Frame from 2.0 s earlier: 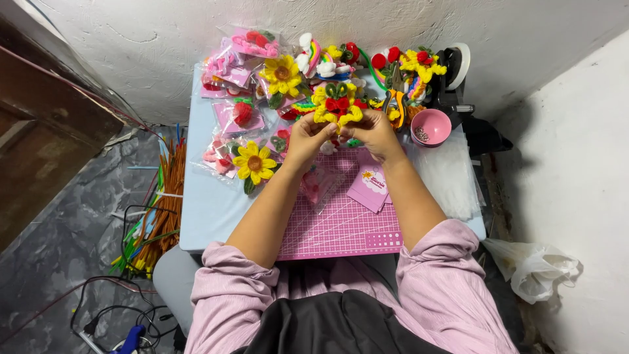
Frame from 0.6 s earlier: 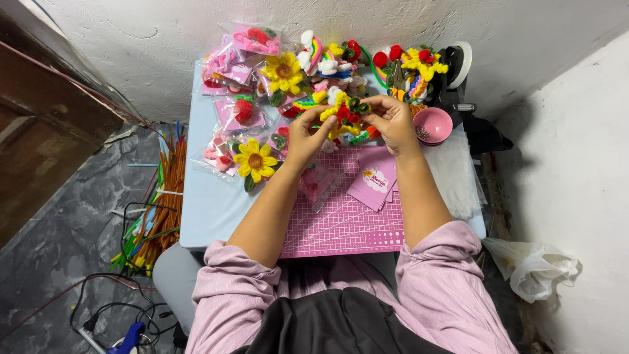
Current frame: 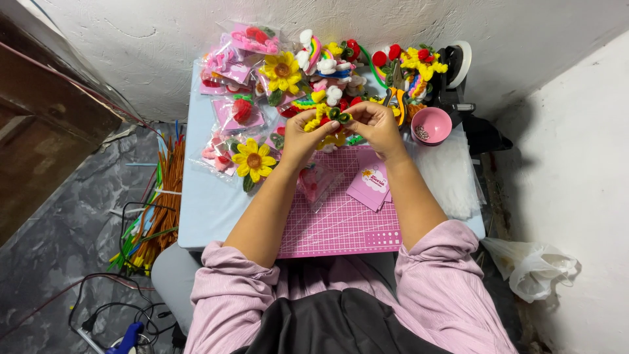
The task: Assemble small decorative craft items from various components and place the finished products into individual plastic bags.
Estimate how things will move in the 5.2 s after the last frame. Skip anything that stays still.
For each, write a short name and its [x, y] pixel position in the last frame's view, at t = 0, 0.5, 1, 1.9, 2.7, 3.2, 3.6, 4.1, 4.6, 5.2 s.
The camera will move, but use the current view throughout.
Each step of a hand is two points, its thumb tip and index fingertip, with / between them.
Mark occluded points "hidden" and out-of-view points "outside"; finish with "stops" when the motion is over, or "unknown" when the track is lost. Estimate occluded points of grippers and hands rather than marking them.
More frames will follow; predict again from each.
yellow pipe-cleaner ornament with red cherries: [330, 122] [331, 126] [329, 126] [330, 123] [336, 129] [337, 122] [348, 108] [337, 107] stops
left hand: [340, 121]/[333, 108] [340, 123]/[334, 115] [341, 129]/[324, 107] [341, 120]/[328, 97] [347, 132]/[338, 107] [333, 115]/[328, 106] [297, 96]/[309, 103] [336, 120]/[327, 106] stops
right hand: [341, 121]/[345, 111] [343, 123]/[344, 120] [343, 122]/[339, 116] [364, 101]/[366, 89] [349, 110]/[348, 117] [352, 116]/[351, 112] [369, 99]/[369, 98] [362, 103]/[361, 102] [352, 121]/[348, 121] [353, 107]/[354, 103]

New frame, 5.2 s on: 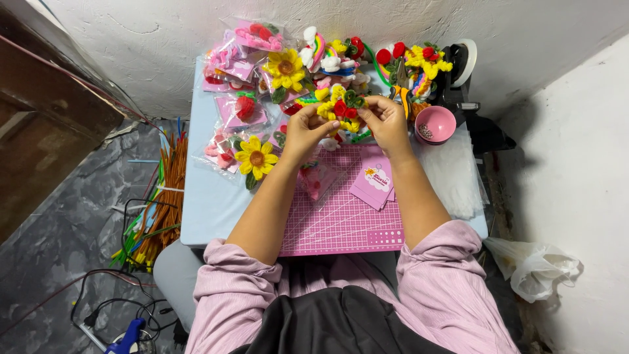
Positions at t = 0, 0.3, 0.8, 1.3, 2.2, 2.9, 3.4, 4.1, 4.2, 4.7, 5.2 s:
yellow pipe-cleaner ornament with red cherries: [342, 109] [345, 112] [344, 119] [340, 127] [341, 131] [349, 113] [337, 101] [341, 104] [341, 103] [329, 116] [324, 116]
left hand: [342, 121]/[333, 106] [323, 108]/[328, 108] [337, 117]/[325, 102] [339, 116]/[332, 105] [340, 120]/[336, 111] [337, 117]/[330, 106] [317, 103]/[313, 98] [323, 105]/[317, 100] [322, 104]/[318, 100] [339, 120]/[327, 97] [338, 119]/[326, 104]
right hand: [357, 105]/[357, 100] [358, 106]/[357, 104] [355, 109]/[354, 107] [348, 119]/[348, 114] [353, 106]/[349, 113] [369, 97]/[370, 100] [366, 104]/[367, 96] [362, 100]/[359, 115] [364, 101]/[357, 111] [347, 116]/[348, 109] [338, 121]/[339, 113]

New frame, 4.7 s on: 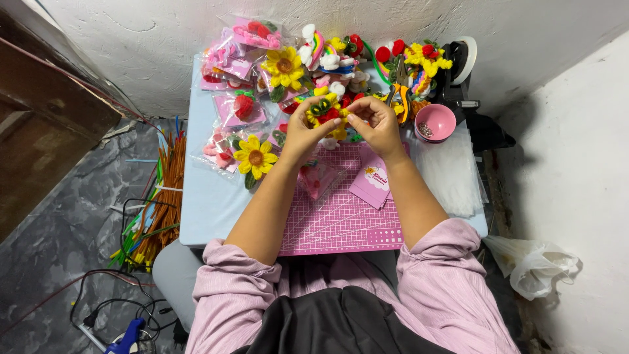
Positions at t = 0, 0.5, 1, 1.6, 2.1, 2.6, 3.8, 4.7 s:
yellow pipe-cleaner ornament with red cherries: [328, 115] [323, 114] [331, 107] [303, 82] [297, 78] [298, 74] [298, 76] [309, 87]
clear plastic bag: hidden hidden hidden hidden hidden hidden [487, 146] [347, 90]
left hand: [338, 118]/[325, 96] [337, 118]/[324, 102] [339, 119]/[323, 87] [295, 94]/[285, 89] [291, 93]/[281, 92] [291, 91]/[283, 90] [291, 92]/[282, 91] [304, 100]/[305, 97]
right hand: [346, 114]/[347, 107] [337, 120]/[338, 112] [351, 106]/[351, 99] [349, 106]/[352, 100] [420, 73]/[414, 70] [537, 108]/[531, 107] [494, 162]/[500, 162] [371, 99]/[372, 86]

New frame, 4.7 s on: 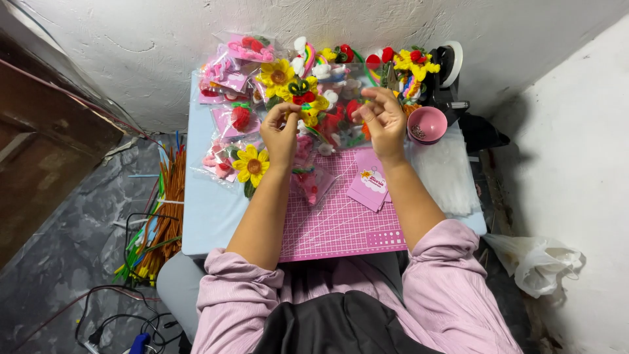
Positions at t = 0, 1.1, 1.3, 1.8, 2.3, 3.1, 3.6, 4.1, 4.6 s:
yellow pipe-cleaner ornament with red cherries: [303, 97] [341, 130] [343, 128] [387, 94] [380, 100] [366, 109] [363, 112] [362, 116] [346, 136]
clear plastic bag: [339, 98] [340, 154] [336, 157] [323, 166] [325, 166] [323, 173] [319, 172] [320, 173] [323, 176]
left hand: [299, 110]/[299, 107] [335, 136]/[336, 134] [328, 131]/[332, 127] [337, 146]/[334, 132] [330, 145]/[337, 131] [337, 155]/[342, 137] [335, 153]/[336, 133] [336, 150]/[335, 131] [335, 154]/[333, 140]
right hand: [363, 105]/[364, 93] [343, 130]/[344, 111] [348, 128]/[350, 113] [398, 95]/[407, 83] [391, 101]/[398, 87] [380, 106]/[385, 93] [375, 110]/[382, 97] [374, 112]/[376, 99] [352, 135]/[352, 117]

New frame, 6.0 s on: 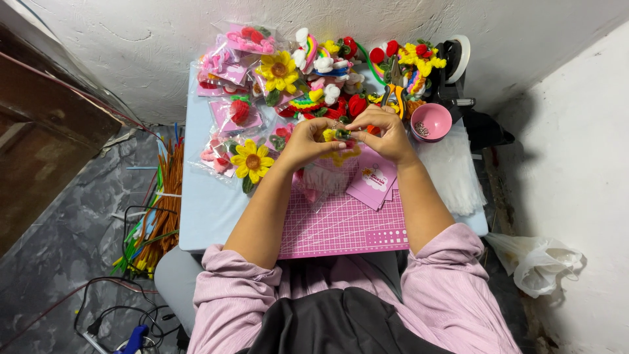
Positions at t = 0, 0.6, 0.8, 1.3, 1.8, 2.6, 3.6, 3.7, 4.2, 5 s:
yellow pipe-cleaner ornament with red cherries: [339, 144] [335, 152] [336, 154] [347, 109] [340, 114] [328, 101] [328, 99] [327, 99] [329, 103] [334, 112]
clear plastic bag: [329, 165] [330, 161] [331, 160] [346, 111] [342, 116] [339, 101] [340, 94] [339, 93] [339, 99] [348, 112]
pink logo card: [371, 184] [371, 184] [371, 184] [371, 184] [371, 184] [371, 184] [399, 130] [421, 94] [390, 99] [373, 109]
left hand: [351, 147]/[348, 127] [351, 140]/[345, 126] [347, 134]/[346, 113] [334, 125]/[328, 106] [332, 123]/[326, 103] [317, 106]/[312, 92] [316, 104]/[311, 90] [317, 105]/[311, 90] [319, 109]/[313, 94] [327, 116]/[323, 98]
right hand: [348, 134]/[348, 130] [345, 139]/[341, 137] [344, 145]/[341, 138] [366, 111]/[373, 103] [366, 114]/[362, 117] [382, 117]/[382, 114] [412, 124]/[415, 112] [438, 90]/[440, 79] [401, 94]/[408, 85] [379, 104]/[386, 95]

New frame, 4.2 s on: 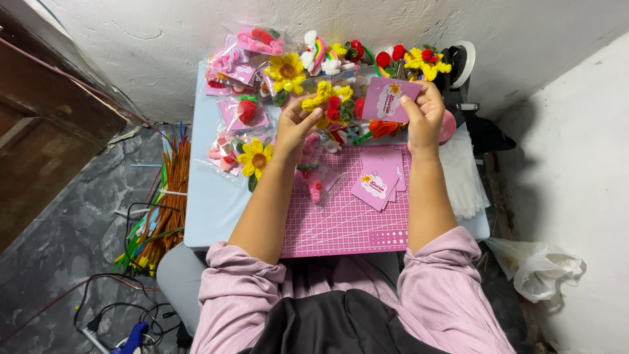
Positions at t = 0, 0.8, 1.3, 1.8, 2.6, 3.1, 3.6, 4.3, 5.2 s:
yellow pipe-cleaner ornament with red cherries: [330, 104] [335, 113] [340, 116] [344, 122] [344, 120] [344, 120] [334, 107] [350, 143] [348, 137]
clear plastic bag: [341, 100] [349, 113] [351, 117] [353, 122] [353, 120] [352, 120] [344, 101] [349, 135] [348, 130]
pink logo card: [391, 100] [374, 110] [362, 116] [350, 116] [342, 115] [341, 114] [328, 102] [349, 148] [347, 144]
left hand: [320, 109]/[315, 94] [329, 117]/[325, 99] [333, 118]/[329, 101] [335, 124]/[332, 108] [339, 122]/[337, 110] [339, 122]/[336, 111] [325, 112]/[320, 101] [340, 119]/[340, 117] [332, 111]/[331, 105]
right hand: [402, 97]/[409, 88] [380, 106]/[387, 97] [372, 114]/[378, 105] [366, 115]/[374, 109] [362, 120]/[368, 106] [364, 119]/[368, 104] [364, 120]/[374, 87] [354, 122]/[356, 116] [366, 110]/[368, 106]

